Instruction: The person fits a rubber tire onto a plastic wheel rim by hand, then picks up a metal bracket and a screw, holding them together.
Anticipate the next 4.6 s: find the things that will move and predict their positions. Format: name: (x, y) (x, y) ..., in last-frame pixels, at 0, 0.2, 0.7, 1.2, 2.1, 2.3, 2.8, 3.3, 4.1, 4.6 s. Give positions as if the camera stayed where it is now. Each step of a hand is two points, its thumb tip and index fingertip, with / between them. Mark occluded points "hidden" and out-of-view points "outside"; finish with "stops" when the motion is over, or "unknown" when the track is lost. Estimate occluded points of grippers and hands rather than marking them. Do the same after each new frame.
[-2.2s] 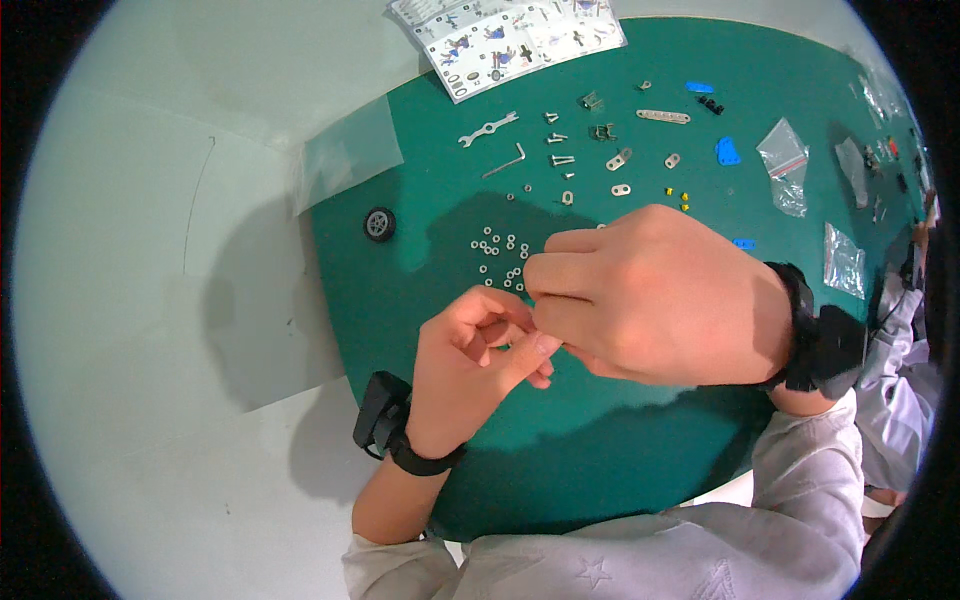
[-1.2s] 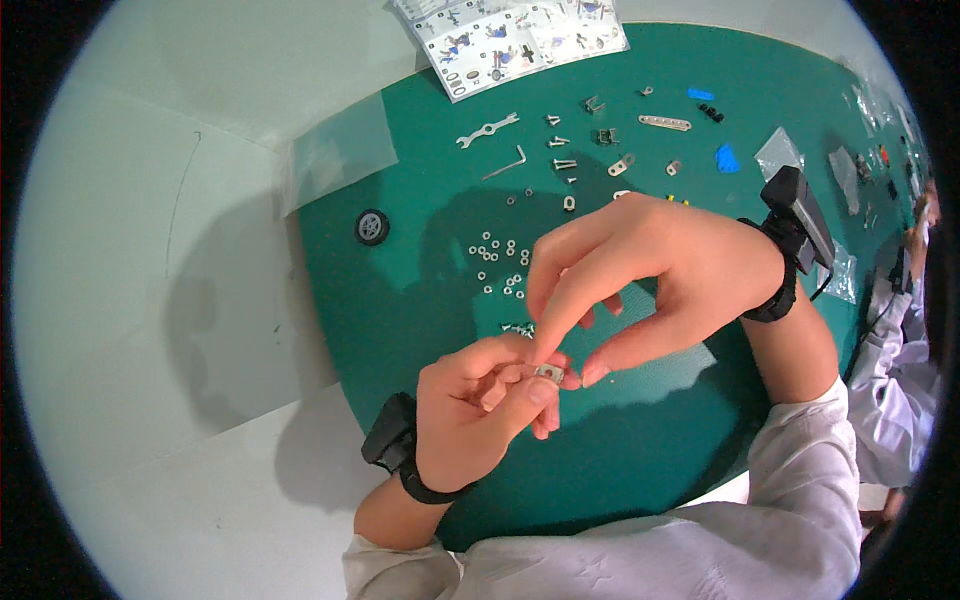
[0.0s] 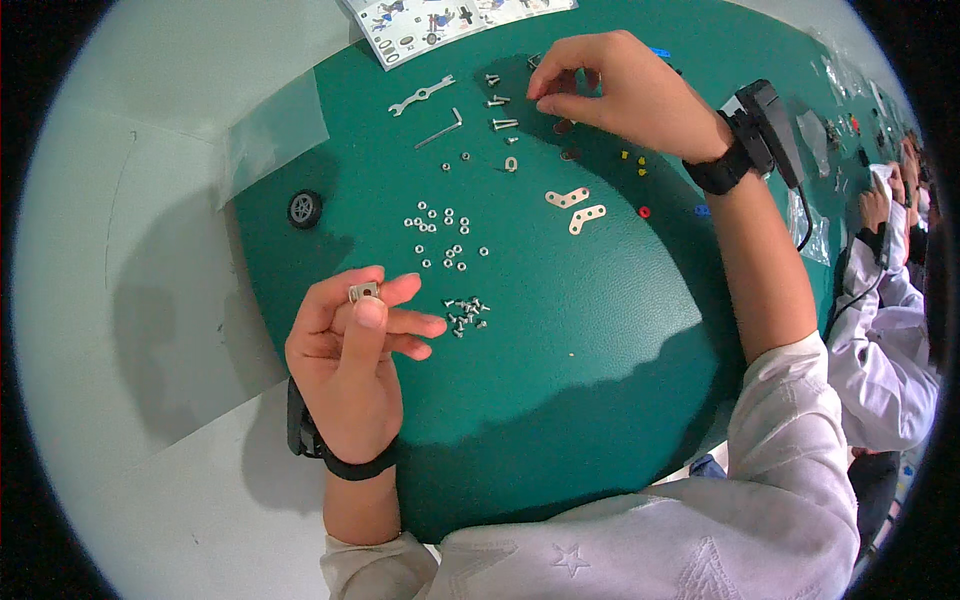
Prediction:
small metal U-shaped bracket: (365, 292) (368, 296) (408, 309) (459, 321) (450, 323) (449, 312) (424, 283) (415, 274) (438, 259) (433, 250)
short silver screw: (511, 139) (511, 139) (512, 155) (443, 327) hidden hidden hidden hidden hidden hidden
left hand: (360, 298)/(370, 267) (356, 298)/(377, 272) (401, 312)/(414, 287) (457, 334)/(455, 297) (463, 328)/(478, 309) (450, 314)/(470, 290) (423, 293)/(435, 264) (412, 279)/(433, 260) (416, 270)/(433, 255) (413, 264)/(434, 259)
right hand: (553, 102)/(544, 89) (546, 107)/(536, 94) (536, 143)/(526, 131) (498, 301)/(488, 301) (476, 324)/(476, 298) (483, 305)/(481, 285) (473, 290)/(472, 268) (465, 283)/(467, 266) (464, 268)/(472, 249) (457, 253)/(472, 239)

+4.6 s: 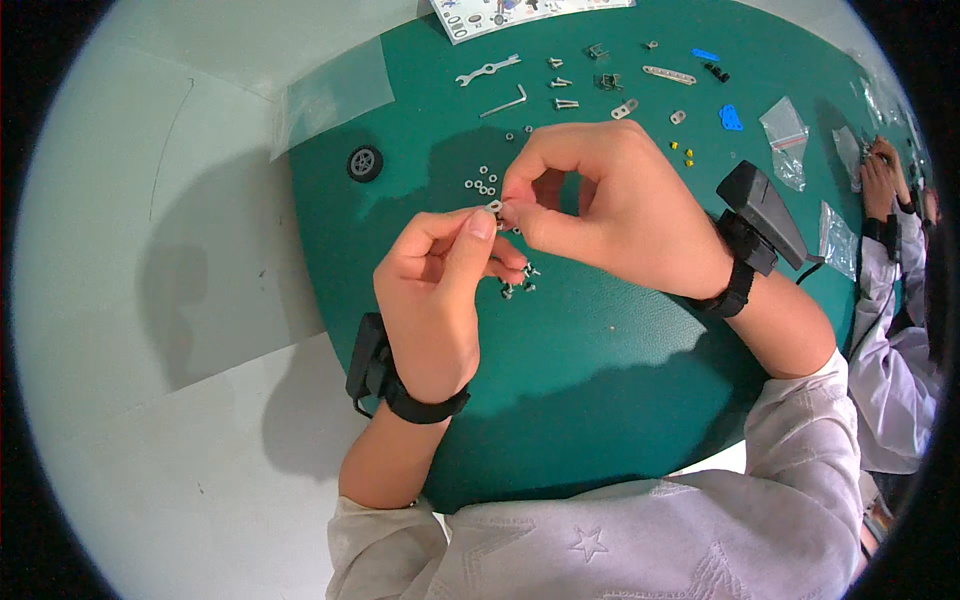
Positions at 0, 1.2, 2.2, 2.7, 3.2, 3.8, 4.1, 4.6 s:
small metal U-shaped bracket: (495, 208) (504, 255) (496, 253) (496, 316) (508, 323) (499, 272) stops
short silver screw: hidden hidden hidden (503, 314) (515, 319) (513, 275) stops
left hand: (474, 220)/(493, 218) (488, 251)/(516, 241) (485, 258)/(490, 235) (489, 310)/(484, 289) (500, 316)/(492, 294) (519, 295)/(490, 275) (511, 284)/(489, 262) (511, 292)/(482, 266)
right hand: (519, 212)/(533, 203) (529, 260)/(527, 245) (526, 263)/(531, 233) (547, 314)/(540, 292) (541, 315)/(536, 300) (542, 280)/(545, 258) (544, 269)/(548, 248) (543, 268)/(544, 251)

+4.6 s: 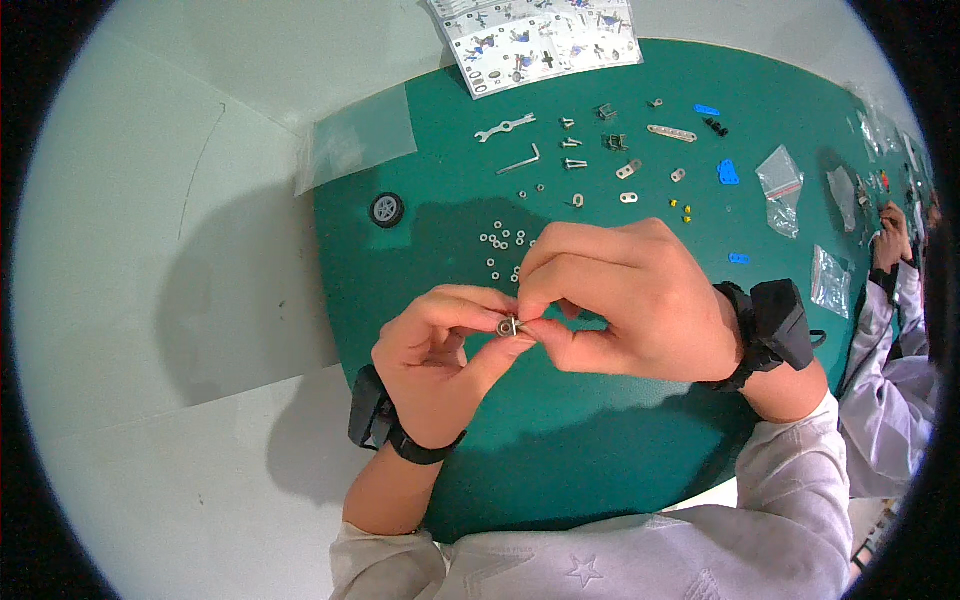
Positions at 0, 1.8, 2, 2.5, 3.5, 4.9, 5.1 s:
small metal U-shaped bracket: (509, 325) (476, 293) (475, 297) (477, 293) (470, 286) (463, 304) (456, 315)
short silver screw: (519, 325) (486, 302) (484, 306) (485, 303) (480, 295) (473, 312) (464, 322)
left hand: (521, 343)/(497, 320) (475, 306)/(474, 307) (475, 304)/(469, 308) (478, 300)/(473, 314) (469, 294)/(470, 308) (458, 300)/(450, 321) (454, 327)/(441, 322)
right hand: (551, 323)/(553, 308) (657, 148)/(654, 143) (693, 127)/(693, 119) (687, 113)/(685, 105) (637, 191)/(639, 177) (650, 211)/(628, 207) (654, 213)/(633, 206)

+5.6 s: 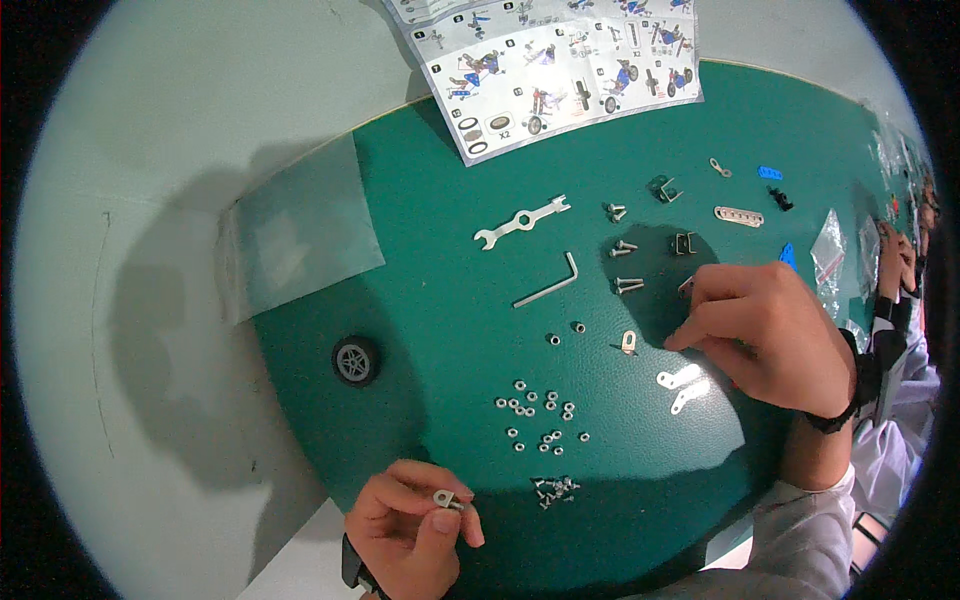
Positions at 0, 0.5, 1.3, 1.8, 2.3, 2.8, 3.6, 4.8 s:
small metal U-shaped bracket: (446, 499) (428, 484) (421, 481) (409, 484) (551, 493) (561, 504) (576, 489) (515, 447)
short silver screw: (458, 507) (438, 488) (429, 489) (417, 491) (562, 503) (573, 509) hidden hidden
flat two-hole metal plate: hidden hidden (676, 340) (673, 346) (588, 520) (589, 522) (587, 490) (525, 447)
left hand: (444, 511)/(441, 500) (428, 494)/(422, 482) (418, 489)/(420, 483) (418, 505)/(422, 479) (534, 508)/(537, 505) (543, 522)/(544, 518) (555, 509)/(571, 482) (511, 463)/(515, 445)
right hand: (705, 347)/(694, 344) (703, 346)/(692, 340) (702, 345)/(697, 332) (700, 349)/(693, 340) (618, 518)/(636, 492) (612, 528)/(632, 507) (619, 500)/(631, 490) (691, 420)/(685, 395)

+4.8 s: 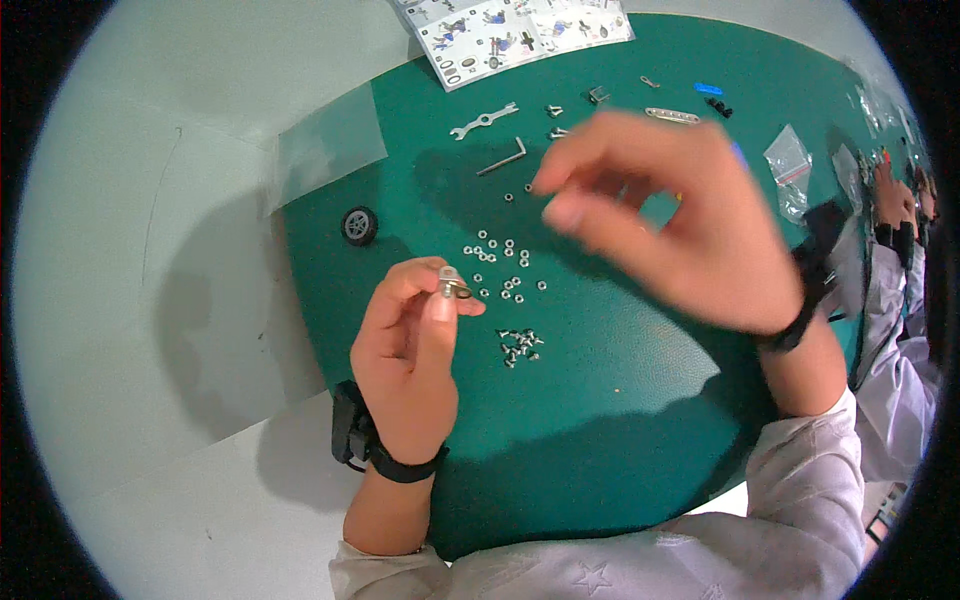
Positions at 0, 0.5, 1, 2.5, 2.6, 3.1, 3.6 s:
small metal U-shaped bracket: (449, 280) (406, 269) (370, 278) (401, 289) (389, 291) (403, 275) (393, 263)
flat two-hole metal plate: (462, 291) (414, 279) (380, 287) (419, 295) (407, 298) (419, 280) (411, 266)
left hand: (446, 300)/(447, 277) (408, 284)/(420, 264) (381, 292)/(382, 265) (413, 307)/(416, 284) (402, 307)/(402, 286) (416, 289)/(417, 274) (403, 282)/(409, 263)
right hand: (570, 210)/(563, 192) (719, 118)/(718, 128) (727, 131)/(725, 125) (722, 140)/(727, 139) (732, 124)/(739, 121) (726, 129)/(730, 127) (698, 175)/(699, 163)

